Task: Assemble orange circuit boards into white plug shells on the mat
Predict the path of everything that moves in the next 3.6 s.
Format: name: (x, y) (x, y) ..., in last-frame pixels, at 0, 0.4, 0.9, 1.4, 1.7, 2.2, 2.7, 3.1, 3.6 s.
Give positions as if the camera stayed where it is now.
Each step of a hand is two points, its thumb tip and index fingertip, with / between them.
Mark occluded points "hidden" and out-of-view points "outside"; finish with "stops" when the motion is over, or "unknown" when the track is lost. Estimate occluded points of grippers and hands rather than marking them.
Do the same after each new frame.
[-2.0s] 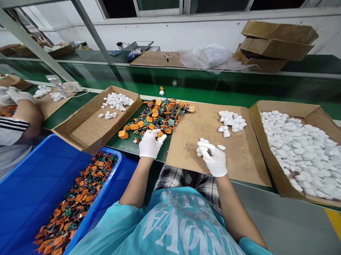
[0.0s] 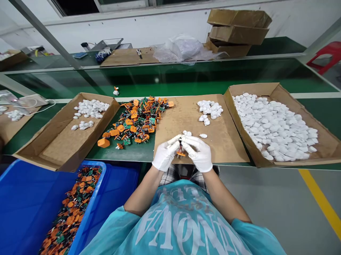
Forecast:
orange plug circuit board: (181, 150) (182, 152) (174, 154) (173, 144) (174, 136) (181, 137) (180, 136) (170, 147) (174, 148)
white plug shell: (184, 140) (185, 143) (181, 147) (183, 144) (181, 147) (182, 149) stops
left hand: (180, 141)/(181, 136) (180, 145)/(180, 136) (179, 138)/(181, 149) (176, 142)/(185, 146) (176, 139)/(181, 149) (179, 141)/(182, 152) (179, 141)/(182, 156) (185, 151)/(186, 137) (187, 151)/(189, 139)
right hand: (184, 144)/(180, 140) (183, 147)/(181, 137) (182, 150)/(177, 139) (180, 147)/(180, 137) (181, 149)/(179, 142) (183, 148)/(181, 145) (181, 151)/(182, 140) (182, 151)/(184, 143) (185, 152)/(182, 145)

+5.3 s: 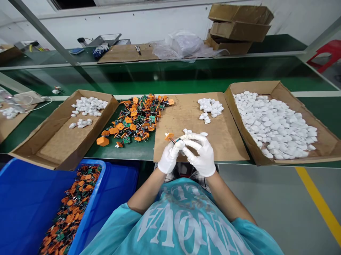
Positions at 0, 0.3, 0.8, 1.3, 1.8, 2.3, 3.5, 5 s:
orange plug circuit board: (170, 137) (170, 138) (174, 140) (176, 140) (171, 149) (172, 143) (180, 132) (169, 143)
white plug shell: (181, 144) (180, 145) (184, 151) (183, 150) (181, 148) (181, 148) (182, 142) (181, 141)
left hand: (179, 140)/(187, 143) (180, 143)/(184, 147) (178, 144)/(184, 158) (179, 143)/(183, 157) (184, 147)/(187, 133) (183, 145)/(181, 156) (182, 135)/(184, 147) (183, 143)/(187, 135)
right hand: (185, 146)/(183, 141) (184, 148)/(183, 142) (178, 156)/(178, 146) (184, 148)/(180, 146) (183, 149)/(182, 143) (178, 152)/(178, 143) unknown

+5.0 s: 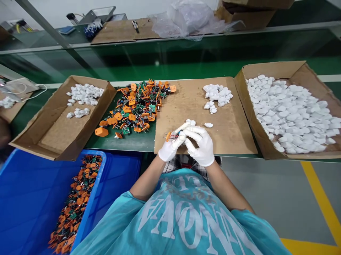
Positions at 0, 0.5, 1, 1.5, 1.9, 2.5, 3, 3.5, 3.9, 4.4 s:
orange plug circuit board: (170, 136) (174, 131) (173, 128) (170, 125) (168, 119) (149, 102) (158, 84) (170, 62) stops
white plug shell: (183, 134) (183, 137) (177, 142) (170, 137) (160, 130) (134, 106) (184, 72) (166, 68) stops
left hand: (185, 135)/(190, 126) (187, 134)/(185, 143) (178, 131)/(181, 144) (176, 124)/(184, 140) (176, 122)/(185, 137) (164, 112)/(178, 125) (170, 112)/(180, 119) (179, 122)/(182, 118) (180, 126)/(182, 116) (194, 129)/(194, 126)
right hand: (187, 138)/(184, 132) (185, 141)/(183, 130) (179, 142)/(181, 137) (179, 138)/(178, 129) (178, 132)/(175, 125) (171, 111)/(163, 106) (191, 73)/(191, 72) (208, 125)/(205, 123) (189, 119)/(186, 118) (191, 123)/(190, 121)

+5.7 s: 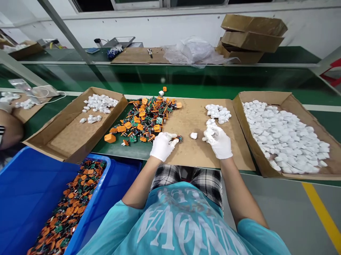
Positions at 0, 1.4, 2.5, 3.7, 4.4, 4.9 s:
orange plug circuit board: (178, 139) (187, 139) (191, 151) (189, 146) (189, 146) (190, 160)
left hand: (176, 140)/(176, 135) (189, 135)/(184, 139) (191, 145)/(188, 138) (190, 150)/(183, 142) (188, 143)/(190, 141) (189, 146)/(189, 152)

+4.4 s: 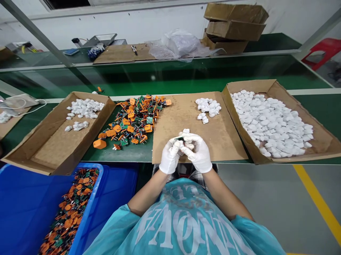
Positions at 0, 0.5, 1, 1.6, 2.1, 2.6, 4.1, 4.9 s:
orange plug circuit board: (181, 143) (183, 157) (177, 143) (176, 137) (178, 137) (175, 138) (166, 143) (172, 138)
white plug shell: (189, 145) (187, 144) (186, 143) (182, 148) (180, 148) (179, 150) (174, 148) (179, 151)
left hand: (179, 141)/(181, 138) (180, 143)/(182, 149) (185, 150)/(188, 145) (176, 143)/(183, 153) (173, 139)/(184, 157) (176, 145)/(179, 158) (177, 147)/(180, 146) (171, 142)/(182, 156)
right hand: (181, 146)/(184, 140) (184, 145)/(180, 139) (185, 144)/(183, 139) (179, 151)/(178, 142) (178, 152)/(177, 141) (177, 151)/(177, 145) (178, 154)/(175, 143) (173, 156)/(174, 146)

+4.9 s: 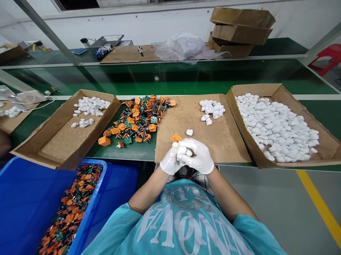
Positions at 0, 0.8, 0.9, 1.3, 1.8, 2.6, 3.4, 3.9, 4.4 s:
orange plug circuit board: (176, 138) (174, 138) (175, 140) (175, 139) (176, 137) (183, 131) (177, 134) (173, 136) (171, 135)
white plug shell: (183, 151) (183, 144) (183, 145) (183, 145) (180, 146) (185, 140) (184, 144) (183, 140) (180, 139)
left hand: (176, 141)/(186, 156) (177, 144)/(183, 154) (178, 144)/(184, 152) (180, 144)/(187, 146) (170, 137)/(180, 152) (181, 130)/(182, 146) (179, 136)/(188, 153) (178, 137)/(187, 146) (175, 136)/(185, 143)
right hand: (177, 156)/(178, 145) (193, 145)/(187, 140) (189, 147)/(185, 142) (185, 148)/(182, 143) (178, 151)/(175, 142) (185, 138)/(184, 136) (181, 144)/(180, 140) (192, 137)/(185, 135) (184, 142)/(180, 137)

